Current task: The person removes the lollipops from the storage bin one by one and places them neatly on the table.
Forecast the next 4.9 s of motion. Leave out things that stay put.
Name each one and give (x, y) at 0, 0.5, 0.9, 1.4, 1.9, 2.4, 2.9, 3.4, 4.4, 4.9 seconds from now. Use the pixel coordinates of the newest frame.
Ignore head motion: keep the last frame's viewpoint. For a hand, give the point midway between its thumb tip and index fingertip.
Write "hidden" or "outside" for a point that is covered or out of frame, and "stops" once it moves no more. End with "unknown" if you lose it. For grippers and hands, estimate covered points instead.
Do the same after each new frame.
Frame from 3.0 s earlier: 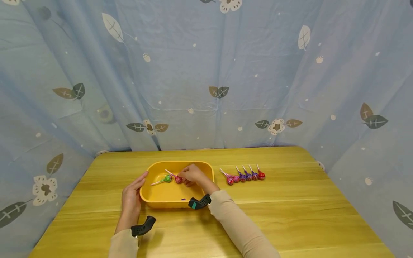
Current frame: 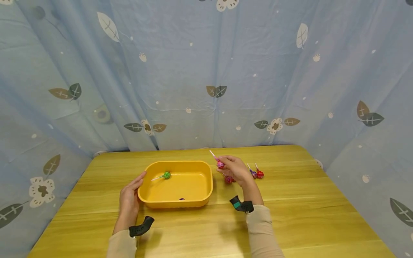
pink lollipop: (220, 164) (238, 162) (254, 165) (265, 169) (266, 173) stops
right hand: (216, 159) (236, 157) (253, 159) (263, 164) (266, 168) (264, 170) (266, 169) (254, 162) (202, 160) (179, 162)

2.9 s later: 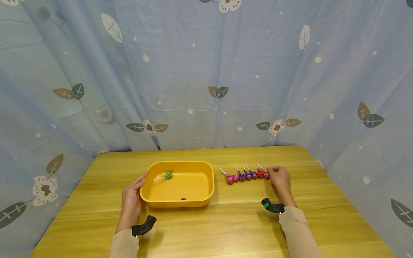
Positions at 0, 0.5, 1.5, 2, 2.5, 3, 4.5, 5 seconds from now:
green lollipop: (168, 175) (168, 175) (168, 175) (168, 175) (168, 175) (167, 176) (170, 174) (176, 173)
right hand: (268, 170) (255, 163) (204, 160) (181, 162) (171, 170) (164, 173) (167, 177) (173, 173)

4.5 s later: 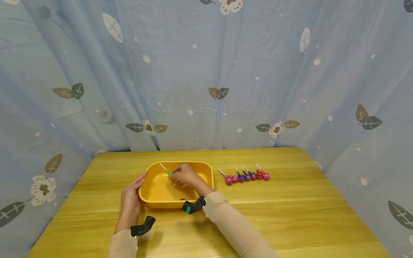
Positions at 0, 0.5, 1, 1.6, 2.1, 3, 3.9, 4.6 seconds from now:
green lollipop: (170, 174) (176, 173) (187, 169) (197, 168) (206, 166) (230, 170) (258, 170) (274, 172)
right hand: (167, 177) (173, 174) (184, 168) (195, 168) (204, 165) (228, 167) (257, 167) (274, 171)

